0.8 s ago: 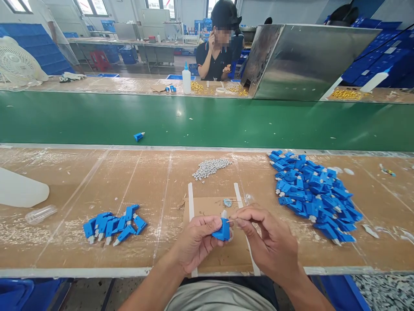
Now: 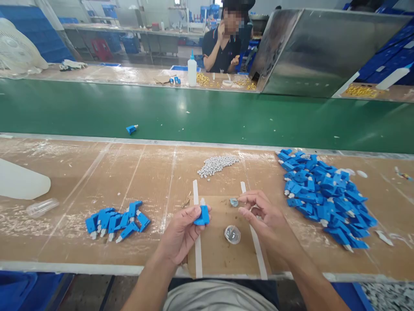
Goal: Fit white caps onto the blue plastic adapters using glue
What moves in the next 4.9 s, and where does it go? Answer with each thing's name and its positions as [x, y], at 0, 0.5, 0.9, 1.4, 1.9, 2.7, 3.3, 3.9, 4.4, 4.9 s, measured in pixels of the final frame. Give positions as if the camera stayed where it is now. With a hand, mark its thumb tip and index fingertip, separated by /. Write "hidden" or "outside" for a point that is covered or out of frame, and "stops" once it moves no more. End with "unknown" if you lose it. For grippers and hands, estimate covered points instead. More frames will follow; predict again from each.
blue plastic adapter: [202, 215] [191, 218] [191, 216] [213, 218] [230, 220] [227, 217] [242, 221] [215, 118] stops
small white cap: hidden hidden [220, 186] [248, 192] [240, 211] [232, 211] [243, 213] hidden hidden hidden
left hand: [201, 208]/[209, 209] [197, 209]/[205, 215] [196, 208]/[203, 211] [208, 207]/[214, 208] [221, 208]/[229, 207] [228, 211]/[234, 204] [244, 214]/[254, 220] [217, 127]/[212, 124] [291, 150]/[286, 145] [321, 154]/[316, 149]
right hand: [240, 206]/[236, 201] [209, 180]/[208, 185] [220, 184]/[219, 183] [252, 193]/[244, 192] [243, 210]/[240, 215] [233, 210]/[233, 218] [245, 212]/[251, 217] [291, 220]/[286, 229] [324, 234]/[309, 242] [376, 243]/[361, 247]

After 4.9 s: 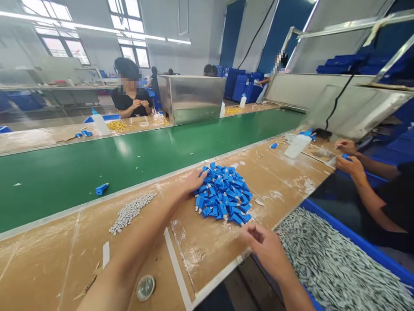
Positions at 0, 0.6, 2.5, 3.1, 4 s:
blue plastic adapter: [246, 218] [248, 224] outside outside outside
left hand: [210, 175]/[209, 171] [200, 192]/[202, 193] outside/[111, 301] [124, 307]/[142, 305] [127, 305]/[141, 310]
right hand: [243, 233]/[244, 239] [252, 227]/[248, 223] [148, 297]/[141, 306] [141, 283]/[141, 283] [140, 295]/[133, 304]

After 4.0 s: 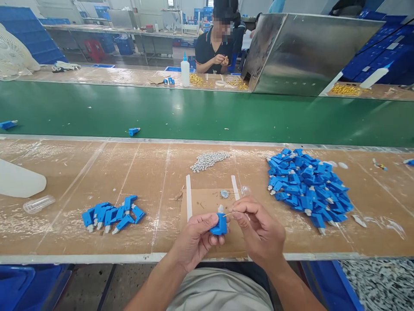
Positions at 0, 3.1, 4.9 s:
blue plastic adapter: [219, 224] [214, 204] [227, 204]
thin wooden glue stick: [230, 213] [223, 199] hidden
left hand: [218, 215]/[226, 224] [206, 201]/[218, 203] [230, 209]/[232, 206]

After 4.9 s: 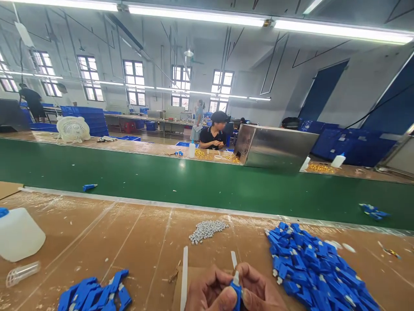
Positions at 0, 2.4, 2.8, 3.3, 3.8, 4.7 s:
blue plastic adapter: [235, 293] [173, 189] stops
blue plastic adapter: hidden [280, 204] [223, 233] [204, 265] [210, 283] [225, 305]
left hand: [232, 286]/[235, 286] [289, 200]/[286, 200] [226, 228]/[223, 229] [207, 267]/[204, 265] [211, 271]/[211, 273] [224, 293]/[231, 306]
right hand: [248, 290]/[237, 279] outside [256, 309]/[249, 306] [231, 305]/outside [233, 300]/outside [248, 289]/[244, 284]

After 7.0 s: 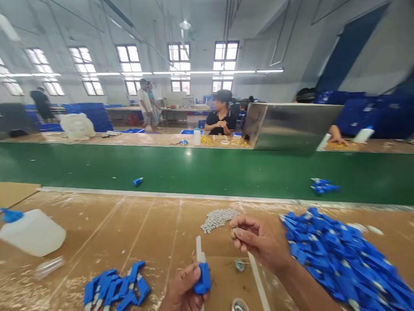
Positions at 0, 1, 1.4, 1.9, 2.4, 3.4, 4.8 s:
blue plastic adapter: [202, 277] [227, 280] [241, 280] [238, 281] [238, 279] [243, 283] [196, 170]
small white cap: [234, 231] [276, 246] [254, 274] [248, 272] [244, 270] hidden hidden
left hand: [205, 269]/[209, 270] [227, 268]/[231, 277] [240, 270]/[247, 280] [237, 272]/[246, 278] [238, 273]/[246, 269] [243, 276]/[256, 279] [242, 179]/[238, 176]
right hand: [236, 233]/[232, 231] [278, 245]/[272, 248] [259, 272]/[255, 281] [252, 272]/[251, 282] [247, 270]/[246, 281] [250, 274]/[244, 266] [297, 195]/[295, 192]

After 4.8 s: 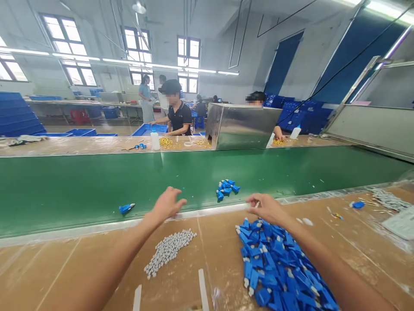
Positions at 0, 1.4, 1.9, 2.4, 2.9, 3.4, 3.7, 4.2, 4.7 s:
bunch of blue plastic adapters: [227, 189] [295, 213] hidden hidden hidden hidden hidden hidden hidden
pair of blue plastic adapters: hidden [214, 189] [213, 191] [238, 188] [302, 224] hidden hidden hidden hidden
blue plastic adapter: hidden [246, 195] [246, 195] [276, 184] hidden hidden hidden hidden hidden
left hand: [195, 199]/[192, 194] [303, 215]/[297, 209] [216, 202]/[211, 188] [243, 194]/[239, 193] [305, 233]/[303, 224] outside outside outside outside
right hand: [246, 210]/[245, 205] [292, 218]/[289, 212] [246, 197]/[245, 192] [266, 182]/[267, 180] [341, 269]/[337, 273] outside outside outside outside

